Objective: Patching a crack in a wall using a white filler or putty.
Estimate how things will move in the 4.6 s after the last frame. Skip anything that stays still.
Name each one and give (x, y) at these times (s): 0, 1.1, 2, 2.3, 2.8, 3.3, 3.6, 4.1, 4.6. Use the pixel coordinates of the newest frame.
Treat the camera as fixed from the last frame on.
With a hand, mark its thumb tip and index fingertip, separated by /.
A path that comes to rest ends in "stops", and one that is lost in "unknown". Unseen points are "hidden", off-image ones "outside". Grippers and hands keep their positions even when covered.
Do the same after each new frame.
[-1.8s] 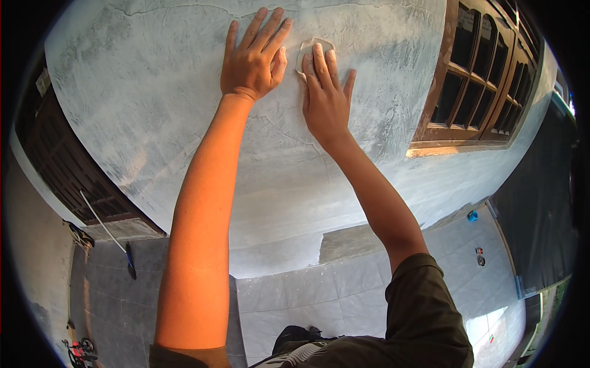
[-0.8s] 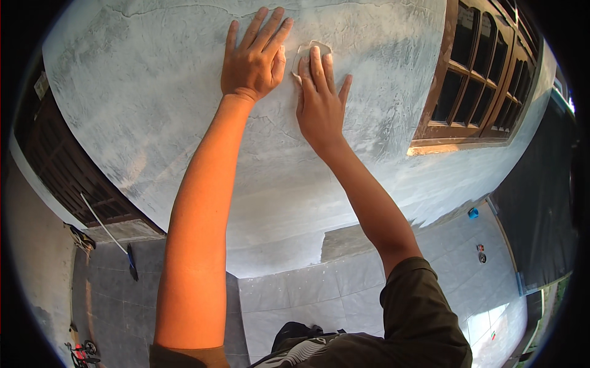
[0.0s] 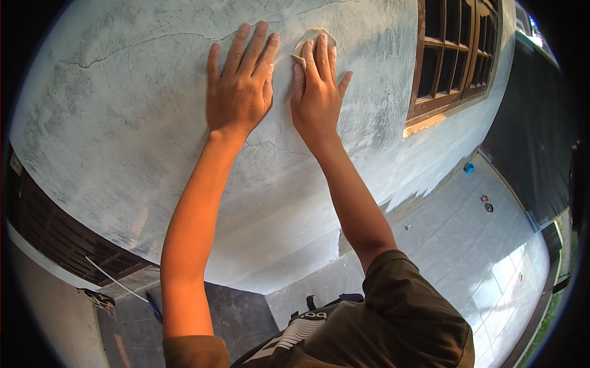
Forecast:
small pale piece of sandpaper: (315, 48) (304, 34) (310, 21) (313, 20) (295, 65) (307, 24) (308, 26) (307, 33) (307, 41)
right hand: (290, 79)/(297, 55) (286, 59)/(292, 35) (289, 43)/(294, 21) (292, 45)/(297, 23) (282, 78)/(285, 54) (293, 56)/(294, 32) (290, 57)/(293, 35) unknown

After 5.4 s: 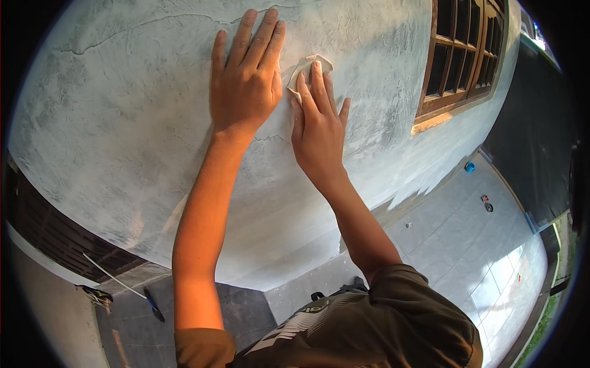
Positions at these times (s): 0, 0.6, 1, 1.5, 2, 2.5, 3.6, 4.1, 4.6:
small pale piece of sandpaper: (310, 75) (314, 53) (313, 74) (321, 16) (308, 79) (330, 13) (310, 53) (324, 11) (311, 67)
left hand: (273, 54)/(282, 27) (268, 56)/(280, 28) (273, 56)/(281, 30) (271, 57)/(281, 30) (271, 57)/(283, 30) (280, 55)/(291, 28) (271, 70)/(276, 27) (272, 63)/(284, 27) (270, 67)/(280, 27)
right hand: (295, 73)/(299, 49) (301, 75)/(301, 51) (301, 87)/(301, 65) (301, 56)/(303, 32) (294, 91)/(296, 67) (310, 50)/(314, 25) (301, 65)/(300, 42) (311, 43)/(308, 21) (307, 80)/(300, 55)

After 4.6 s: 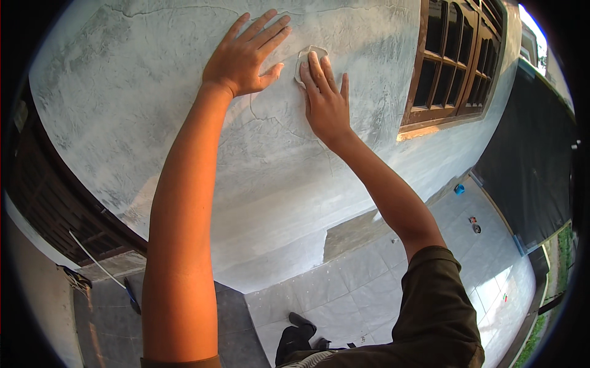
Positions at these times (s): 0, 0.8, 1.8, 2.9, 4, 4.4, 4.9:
small pale piece of sandpaper: (312, 65) (324, 20) (322, 28) (300, 59) (320, 19) (313, 35) (311, 47)
right hand: (307, 76)/(303, 55) (314, 47)/(313, 25) (309, 56)/(307, 33) (287, 77)/(293, 54) (307, 47)/(313, 23) (303, 64)/(305, 41) (301, 74)/(302, 51)

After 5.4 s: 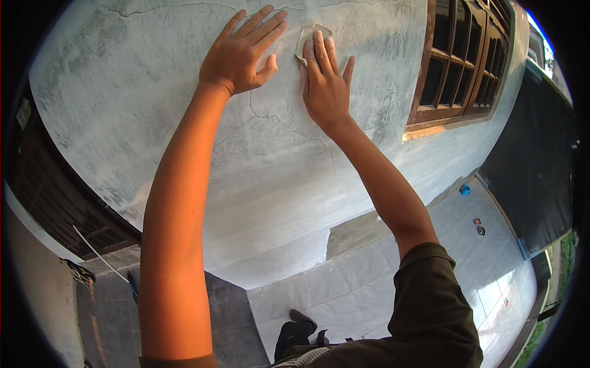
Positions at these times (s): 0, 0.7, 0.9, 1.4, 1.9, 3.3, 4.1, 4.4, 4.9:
small pale piece of sandpaper: (314, 43) (304, 63) (328, 19) (310, 63) (328, 23) (284, 33) (264, 22) (264, 25) (288, 64)
left hand: (270, 52)/(285, 24) (267, 59)/(279, 24) (272, 60)/(285, 26) (278, 50)/(294, 25) (279, 52)/(291, 26) (292, 55)/(300, 28) (291, 39)/(278, 17) (286, 43)/(277, 19) (299, 63)/(288, 40)
right hand: (308, 63)/(307, 39) (301, 78)/(299, 56) (313, 52)/(315, 29) (305, 74)/(308, 54) (317, 53)/(318, 30) (322, 54)/(309, 25) (324, 46)/(310, 27) stops

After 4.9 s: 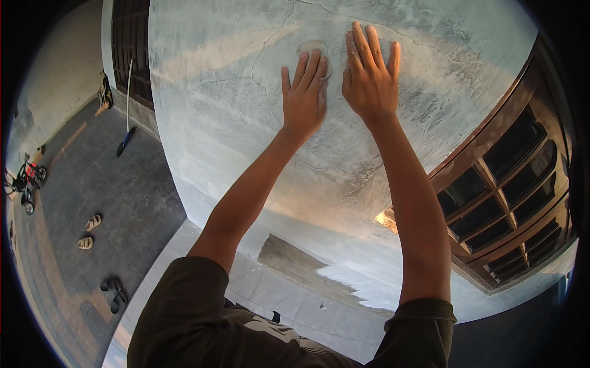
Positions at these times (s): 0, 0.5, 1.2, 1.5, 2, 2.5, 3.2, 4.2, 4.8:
small pale piece of sandpaper: (313, 60) (324, 43) (326, 39) (327, 51) (327, 46) (330, 48) (333, 31) (330, 21) (328, 35)
left hand: (325, 65)/(326, 40) (331, 63)/(338, 41) (330, 65)/(343, 48) (327, 73)/(340, 55) (330, 71)/(342, 51) (329, 74)/(340, 54) (337, 60)/(349, 40) (332, 54)/(345, 36) (329, 63)/(341, 45)

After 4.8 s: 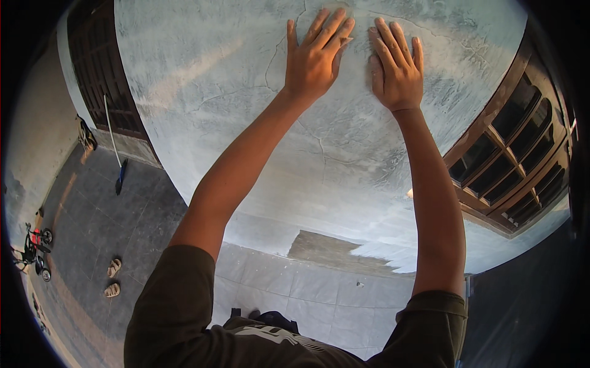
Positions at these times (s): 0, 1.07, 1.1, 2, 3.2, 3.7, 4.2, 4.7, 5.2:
small pale piece of sandpaper: (334, 27) (327, 38) (324, 59) (333, 23) (320, 37) (324, 45) (325, 15) (325, 44) (322, 17)
left hand: (341, 56)/(351, 35) (337, 70)/(345, 48) (335, 76)/(343, 55) (339, 53)/(350, 31) (337, 55)/(331, 26) (340, 63)/(336, 36) (342, 39)/(336, 13) (342, 59)/(339, 32) (338, 46)/(335, 17)

